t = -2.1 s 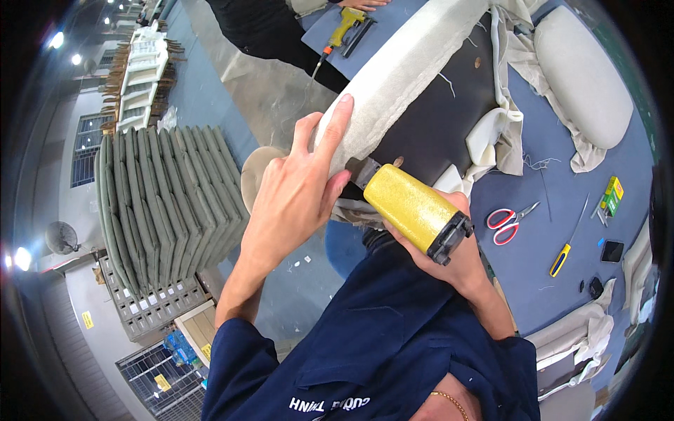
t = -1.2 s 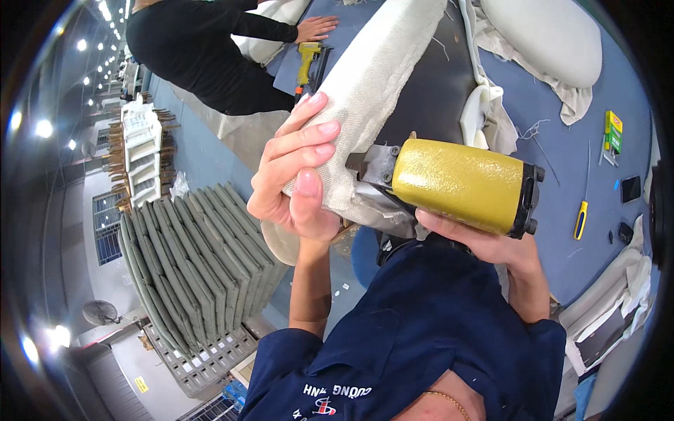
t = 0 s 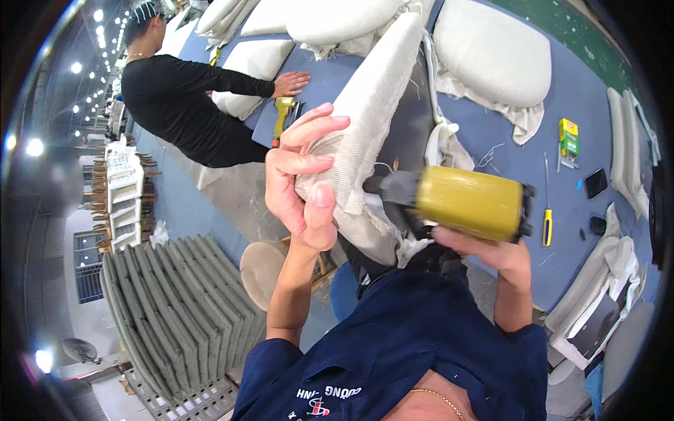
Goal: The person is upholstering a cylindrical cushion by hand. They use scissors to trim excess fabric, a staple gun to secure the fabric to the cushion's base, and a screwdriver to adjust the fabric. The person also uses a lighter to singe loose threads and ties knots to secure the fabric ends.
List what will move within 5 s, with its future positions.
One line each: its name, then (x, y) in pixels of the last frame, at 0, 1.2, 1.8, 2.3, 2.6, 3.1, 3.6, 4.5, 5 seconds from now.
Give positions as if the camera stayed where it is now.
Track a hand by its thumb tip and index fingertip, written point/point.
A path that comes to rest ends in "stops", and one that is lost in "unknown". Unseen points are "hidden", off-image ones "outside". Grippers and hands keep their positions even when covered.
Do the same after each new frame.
beige seat cushion with black base: (384, 132) (449, 82) (436, 104) (438, 129) (433, 132) (410, 115) (429, 147) (482, 170) (445, 182)
yellow pneumatic staple gun: (463, 202) (517, 240) stops
yellow and blue screwdriver: (548, 219) (548, 221) hidden (599, 171) (594, 158) (597, 182) (556, 235) stops
left hand: (327, 180)/(318, 156) (474, 135)/(472, 99) (482, 200)/(447, 132) (480, 213)/(441, 152) (474, 219)/(437, 164) (442, 209)/(393, 153) (429, 31)/(435, 52) (374, 182)/(358, 162) (350, 220)/(353, 209)
right hand: (443, 235)/(440, 205) (540, 223)/(543, 221) unknown

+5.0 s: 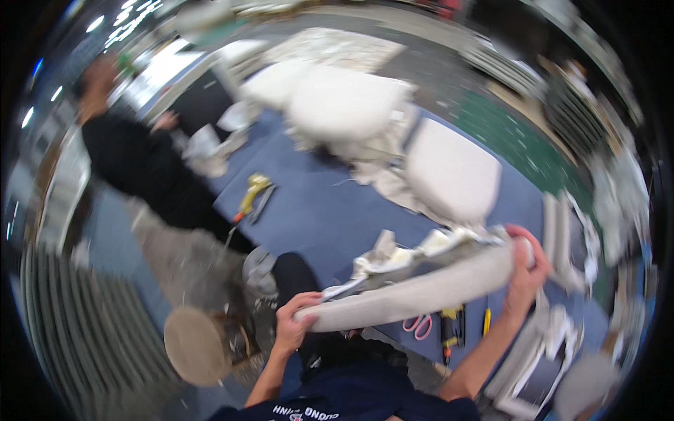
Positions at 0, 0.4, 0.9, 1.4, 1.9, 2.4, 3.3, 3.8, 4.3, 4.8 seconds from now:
beige seat cushion with black base: (416, 284) (419, 296) (391, 288) (382, 266) (356, 251) (327, 274) (307, 268) (316, 271) (338, 274) (342, 272)
yellow pneumatic staple gun: (452, 326) (452, 326) (452, 326) (452, 326) (452, 326) (452, 326) (451, 308) (469, 291) (425, 187) (400, 219)
left hand: (320, 312)/(320, 303) (342, 365)/(318, 314) (335, 352)/(319, 334) (318, 295)/(295, 265) (330, 154)/(351, 156) (354, 192)/(357, 175) (308, 220)/(308, 154) (317, 239)/(315, 166) (343, 237)/(338, 164) (354, 238)/(350, 165)
right hand: (519, 239)/(515, 230) (524, 230)/(494, 221) (466, 205)/(455, 204) (475, 230)/(464, 224) (363, 293)/(380, 258) (342, 154)/(328, 145) (453, 313)/(465, 303) (464, 286)/(470, 273) (441, 206)/(444, 155) (429, 233)/(417, 188)

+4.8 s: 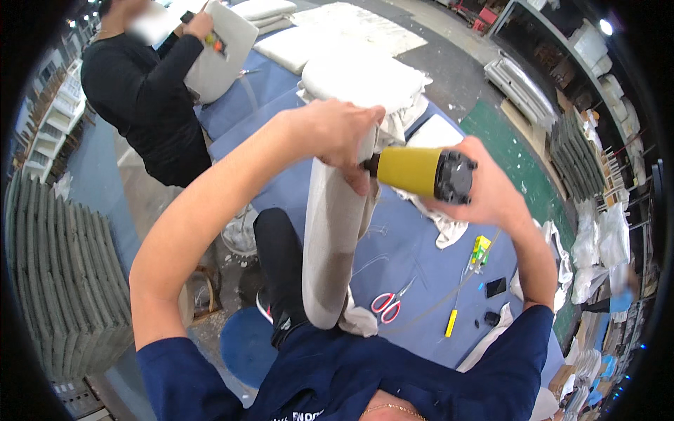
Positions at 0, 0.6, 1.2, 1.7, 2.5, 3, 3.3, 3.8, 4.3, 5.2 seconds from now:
beige seat cushion with black base: (337, 226) (333, 227) (320, 241) (300, 248) (396, 198) (370, 188) (370, 197) (383, 239) (385, 219) (405, 219)
yellow pneumatic staple gun: (421, 174) (415, 196) (442, 298) (430, 304) (430, 304) (430, 304) (430, 304) (430, 304) (430, 304) (465, 282)
left hand: (358, 194)/(369, 126) (348, 180)/(363, 122) (366, 131)/(356, 117) (365, 207)/(360, 191) (295, 221)/(286, 187) (395, 196)/(372, 152) (377, 213)/(368, 166) (426, 172)/(412, 123) (425, 174)/(429, 132) (441, 185)/(450, 132)
right hand: (431, 206)/(430, 161) (425, 225)/(423, 190) (438, 301)/(445, 294) (403, 209)/(401, 212) (512, 196)/(505, 185) (381, 207)/(414, 169) (386, 179)/(401, 136) (403, 172)/(401, 155) (414, 239)/(442, 215) (461, 284)/(464, 279)

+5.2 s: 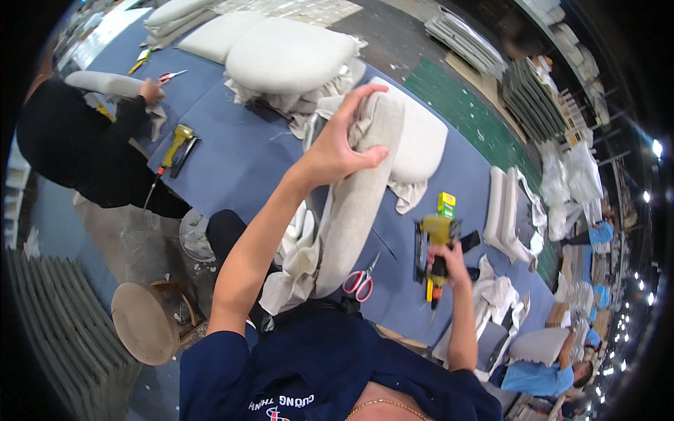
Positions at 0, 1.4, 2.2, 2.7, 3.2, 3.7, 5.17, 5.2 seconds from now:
beige seat cushion with black base: (348, 200) (284, 178) (359, 182) (408, 108) (370, 140) (370, 140) (399, 116) (397, 113)
yellow pneumatic staple gun: (436, 247) (429, 254) (413, 267) (404, 273) stops
left hand: (384, 153)/(386, 91) (294, 198)/(248, 141) (318, 227)/(310, 228) (357, 178)/(343, 163) outside/(525, 415) (530, 389)/(525, 379) (258, 272)/(248, 295) (258, 273)/(247, 296)
right hand: (433, 250)/(434, 244) (420, 264)/(429, 252) (375, 247)/(412, 211) (508, 183)/(517, 174) (383, 191)/(379, 194) (336, 237)/(333, 236) (400, 164)/(399, 164) (397, 165)/(396, 165)

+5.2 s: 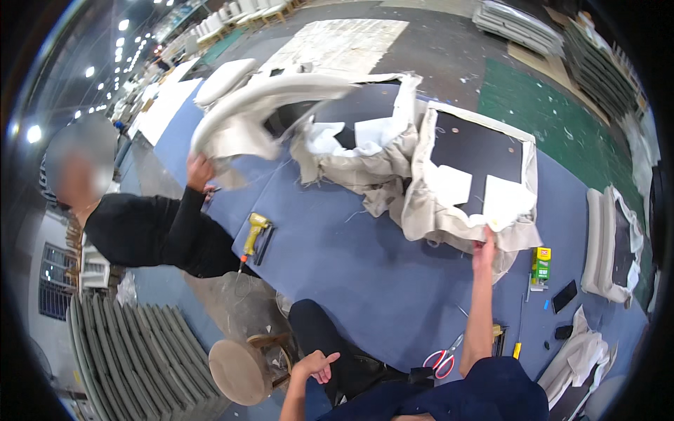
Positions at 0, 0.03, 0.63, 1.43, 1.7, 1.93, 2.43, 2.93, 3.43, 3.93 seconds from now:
beige seat cushion with black base: (358, 126) (358, 126) (359, 121) (346, 137) (340, 217) (385, 266) (377, 316) (381, 328) (420, 327) (397, 319)
left hand: (339, 355)/(329, 374) (339, 356)/(327, 376) (383, 178)/(395, 160) (324, 158)/(313, 156) (359, 294)/(349, 282) (401, 348)/(404, 332) (281, 262)/(276, 244) (299, 351)/(277, 336) (373, 355)/(339, 339) (350, 350)/(315, 336)
right hand: (485, 226)/(486, 222) (482, 227)/(483, 224) (415, 275)/(421, 260) (417, 270)/(423, 256) (425, 245)/(415, 240) (406, 229)/(407, 181) (434, 393)/(446, 370) (556, 287)/(558, 245) unknown

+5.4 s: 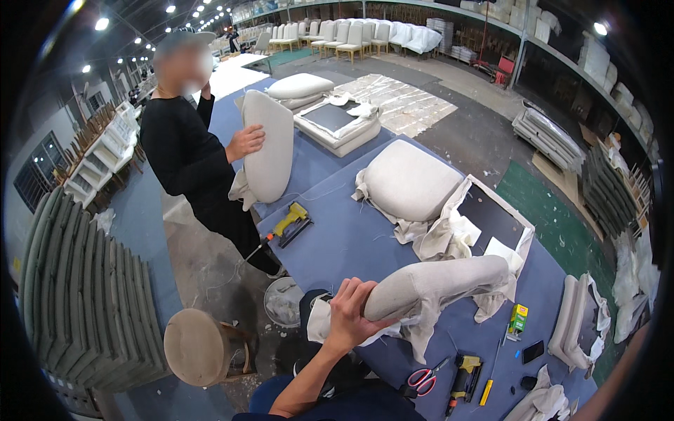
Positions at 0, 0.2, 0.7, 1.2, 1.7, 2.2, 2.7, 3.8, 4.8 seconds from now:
yellow and blue screwdriver: (489, 385) (489, 385) (489, 385) (489, 385) (489, 385) (489, 385) (489, 385) (489, 385) (499, 370)
beige seat cushion with black base: (432, 295) (431, 296) (428, 289) (435, 302) (441, 293) (446, 295) (464, 315) (450, 295) (480, 296)
left hand: (397, 313)/(379, 287) (397, 309)/(378, 284) (391, 314)/(375, 278) (390, 324)/(385, 292) (389, 319)/(377, 285) (391, 330)/(379, 291) (454, 341)/(466, 288) (426, 268)/(430, 238) (485, 246)/(497, 236)
right hand: (529, 306)/(531, 282) (555, 304)/(557, 279) (573, 300)/(575, 275) (465, 275)/(456, 270) (476, 272)/(470, 262) (460, 308)/(468, 291) (491, 328)/(489, 324) (445, 337)/(441, 334) (500, 373)/(498, 366)

